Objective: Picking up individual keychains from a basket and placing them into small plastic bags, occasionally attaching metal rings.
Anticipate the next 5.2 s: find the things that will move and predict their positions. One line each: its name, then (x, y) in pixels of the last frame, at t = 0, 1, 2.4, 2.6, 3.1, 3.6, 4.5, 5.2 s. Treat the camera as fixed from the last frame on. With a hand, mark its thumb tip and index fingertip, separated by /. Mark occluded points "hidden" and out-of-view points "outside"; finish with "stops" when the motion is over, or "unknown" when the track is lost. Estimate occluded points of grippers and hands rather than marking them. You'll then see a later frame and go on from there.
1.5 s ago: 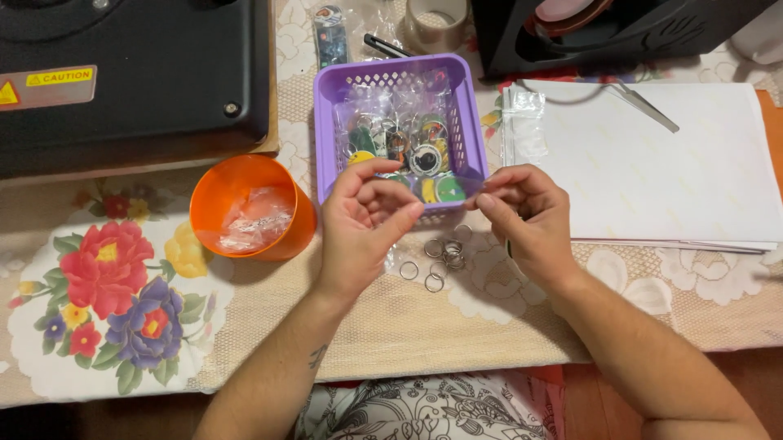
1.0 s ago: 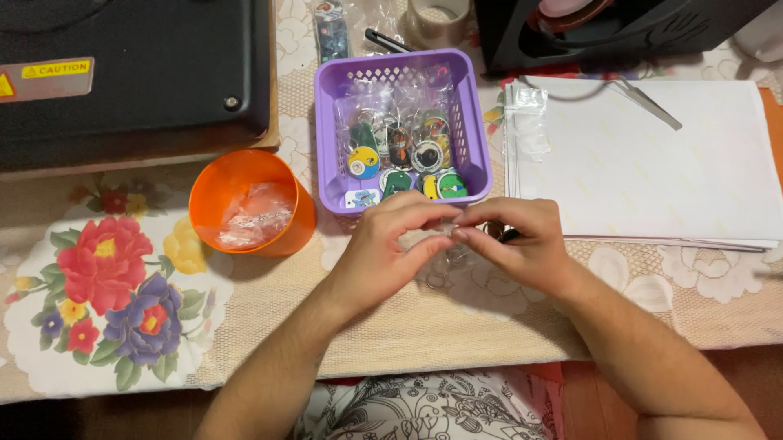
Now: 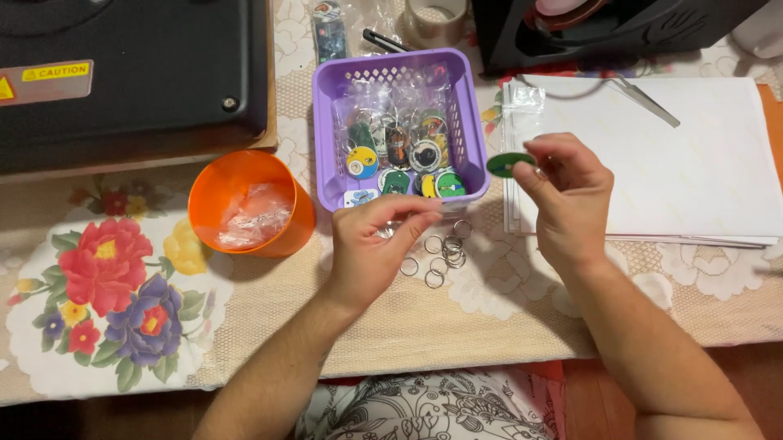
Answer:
round green keychain: (510, 164) (484, 228) (443, 211) (390, 198) (331, 186) (331, 193) stops
small clear plastic bag: (410, 222) (439, 226) (465, 185) (429, 168) (361, 158) hidden hidden hidden
dark green oblong tag: (395, 183) (395, 183) (395, 183) (395, 183) (395, 183) (390, 187) (579, 189) hidden
left hand: (440, 215)/(438, 208) (448, 234)/(444, 230) (374, 207)/(386, 180) (323, 227)/(314, 177) (318, 240)/(300, 184) (328, 227)/(313, 176) (342, 227)/(328, 182) (352, 220)/(335, 174)
right hand: (515, 160)/(526, 147) (493, 234)/(503, 231) (486, 174)/(489, 167) (442, 139)/(443, 134) (345, 145)/(340, 124) (402, 201)/(387, 180) (598, 194)/(584, 180) (446, 177)/(415, 199)

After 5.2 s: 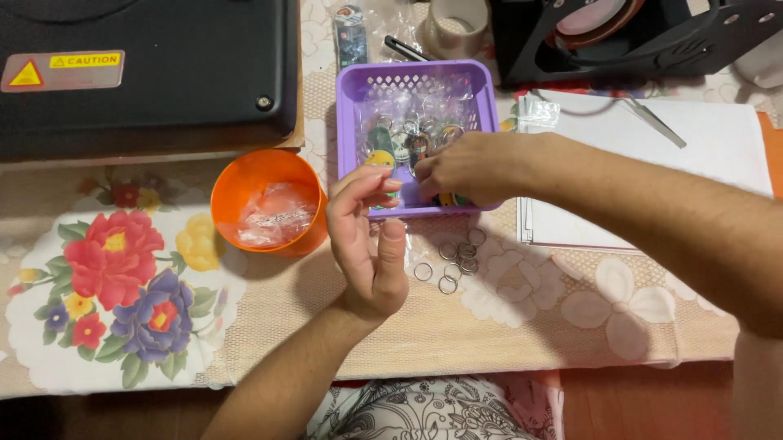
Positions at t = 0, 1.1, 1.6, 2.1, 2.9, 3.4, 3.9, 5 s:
stack of colorful printed tags: (450, 197) (491, 150) (633, 176) (643, 175) stops
white tag with blue figure: hidden hidden hidden hidden hidden (420, 182) (586, 119) (573, 148)
left hand: (394, 222)/(376, 176) (393, 216)/(375, 171) (360, 207)/(355, 167) (317, 212)/(324, 162) (326, 216)/(334, 164) (340, 213)/(343, 164) (390, 188)/(396, 166) (419, 158)/(415, 171)
right hand: (467, 183)/(434, 203) (491, 170)/(472, 138) (626, 181)/(623, 176) (397, 205)/(391, 207) (415, 199)/(402, 185) (419, 187)/(417, 177) (589, 111)/(583, 98) (555, 122)/(551, 123)

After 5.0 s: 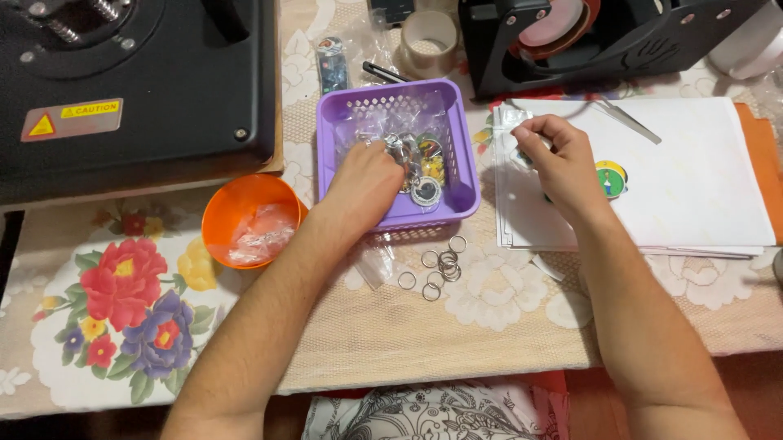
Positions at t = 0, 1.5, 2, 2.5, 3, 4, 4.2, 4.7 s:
white tag with blue figure: (526, 155) (542, 161) (550, 165) (559, 169) stops
round brown and yellow patterned tag: hidden (408, 108) (478, 246) (447, 232) (430, 245) (412, 240) (405, 245) (396, 240)
metal key ring: (456, 244) (456, 244) (456, 244) (456, 244) (459, 242) (454, 225) (442, 223) (430, 234)
left hand: (395, 173)/(393, 186) (396, 108)/(416, 90) (473, 244)/(490, 234) (444, 235)/(450, 214) (439, 258)/(441, 229) (432, 244)/(441, 230) (443, 248)/(435, 233) (435, 245)/(430, 242)
right hand: (519, 131)/(516, 132) (534, 142)/(526, 136) (558, 174)/(554, 172) (479, 276)/(473, 264) (461, 239)/(469, 228) (454, 226)/(453, 213) (445, 221)/(445, 213) (435, 234)/(430, 224)

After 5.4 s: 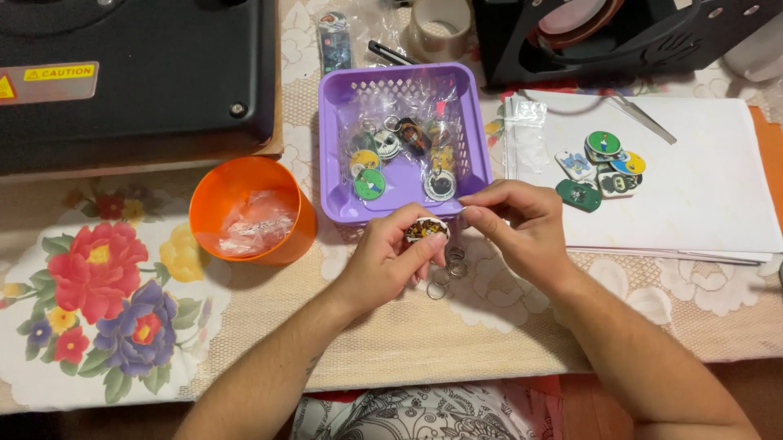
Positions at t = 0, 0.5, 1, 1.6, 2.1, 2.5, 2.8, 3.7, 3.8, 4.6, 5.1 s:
round brown and yellow patterned tag: (426, 230) (431, 233) (430, 230) (431, 233) (425, 243) (417, 252) (435, 254) (426, 227) (428, 230) (504, 205) (510, 204)
metal key ring: (459, 214) (448, 230) (447, 227) (449, 229) (441, 237) (434, 246) (437, 242) (450, 227) (450, 228) (507, 181) (492, 193)
small clear plastic bag: (388, 261) (388, 261) (388, 261) (388, 261) (388, 261) (388, 261) (388, 261) (388, 261) (388, 261) (388, 261) (416, 237)
left hand: (444, 237)/(446, 238) (437, 238)/(449, 238) (435, 239)/(445, 236) (435, 242)/(445, 236) (435, 253)/(435, 247) (428, 256)/(420, 256) (441, 259)/(428, 253) (444, 233)/(440, 220) (446, 235)/(441, 227) (404, 213)/(405, 208) (367, 267)/(378, 270)
right hand: (462, 208)/(460, 199) (450, 226)/(445, 222) (450, 221)/(440, 219) (452, 220)/(443, 221) (448, 228)/(439, 230) (442, 234)/(434, 237) (444, 229)/(432, 234) (451, 218)/(445, 209) (452, 221)/(455, 220) (504, 177)/(503, 183) (473, 193)/(481, 188)

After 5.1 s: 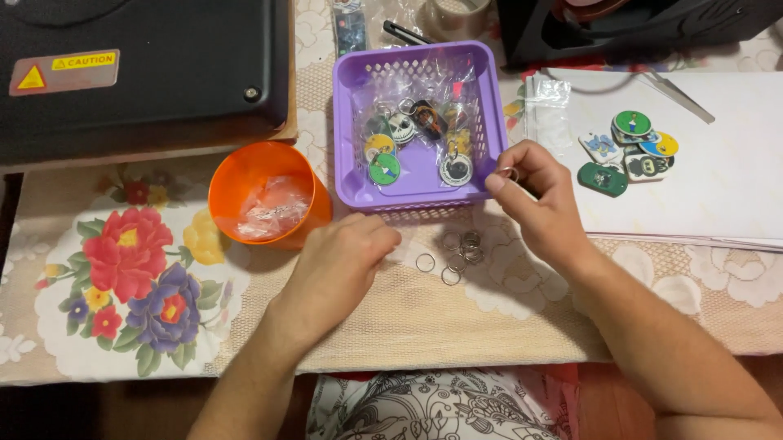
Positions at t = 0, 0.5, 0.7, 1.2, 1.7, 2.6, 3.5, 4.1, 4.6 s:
round brown and yellow patterned tag: (526, 187) (540, 188) (549, 178) (529, 194) (512, 177) (491, 214) (456, 211) (454, 237) (443, 249)
metal key ring: (507, 175) hidden hidden hidden hidden (509, 204) hidden hidden hidden
small clear plastic bag: (426, 219) (454, 196) (463, 189) (449, 211) (444, 219) (434, 220) (453, 227) (451, 244) (441, 250)
left hand: (378, 250)/(389, 253) (426, 182)/(421, 171) (431, 196)/(421, 178) (438, 213)/(425, 176) (432, 195)/(444, 193) (450, 217)/(449, 209) (441, 201)/(455, 194) (454, 209)/(466, 196) (457, 215)/(462, 198)
right hand: (487, 176)/(497, 171) (508, 184)/(492, 187) (511, 167)/(508, 174) (479, 185)/(477, 186) (523, 180)/(486, 149) (501, 221)/(515, 229) (472, 208)/(463, 200) (464, 218)/(461, 208) (455, 232)/(438, 227)

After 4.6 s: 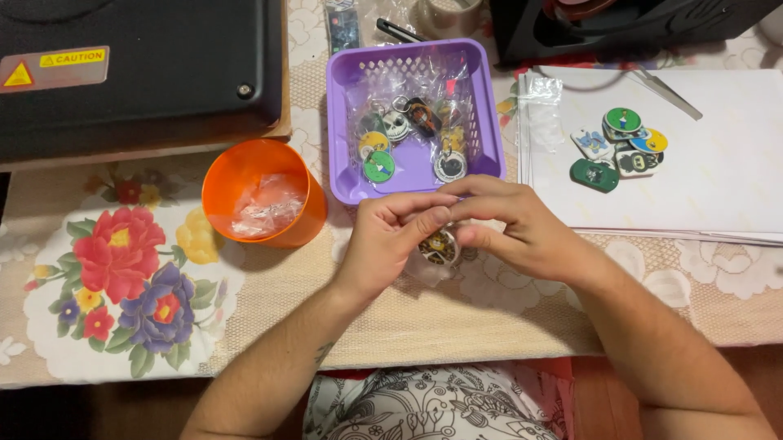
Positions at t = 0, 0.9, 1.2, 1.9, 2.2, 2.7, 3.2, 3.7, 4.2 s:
dark green oblong tag: (595, 175) (595, 175) (595, 175) (595, 175) (600, 174) (600, 159) (443, 210) (421, 225) (430, 203)
round brown and yellow patterned tag: (438, 246) (428, 162) (418, 175) (411, 154) stops
small clear plastic bag: (436, 247) (425, 141) (420, 157) (411, 139) stops
metal key ring: hidden hidden hidden hidden hidden hidden (438, 244) (452, 236) (464, 229)
left hand: (451, 212)/(456, 195) (335, 163)/(331, 133) (345, 164)/(336, 135) (456, 241)/(461, 243) (422, 258)/(424, 266) (423, 255)/(430, 254) (418, 214)/(447, 197) (441, 218)/(451, 224) (423, 195)/(448, 189)
right hand: (449, 228)/(432, 223) (433, 139)/(433, 132) (422, 139)/(420, 134) (629, 72)/(638, 74) (626, 175)/(630, 165) (596, 177)/(643, 182) (455, 242)/(464, 219) (445, 245)/(453, 231) (462, 232)/(458, 221)

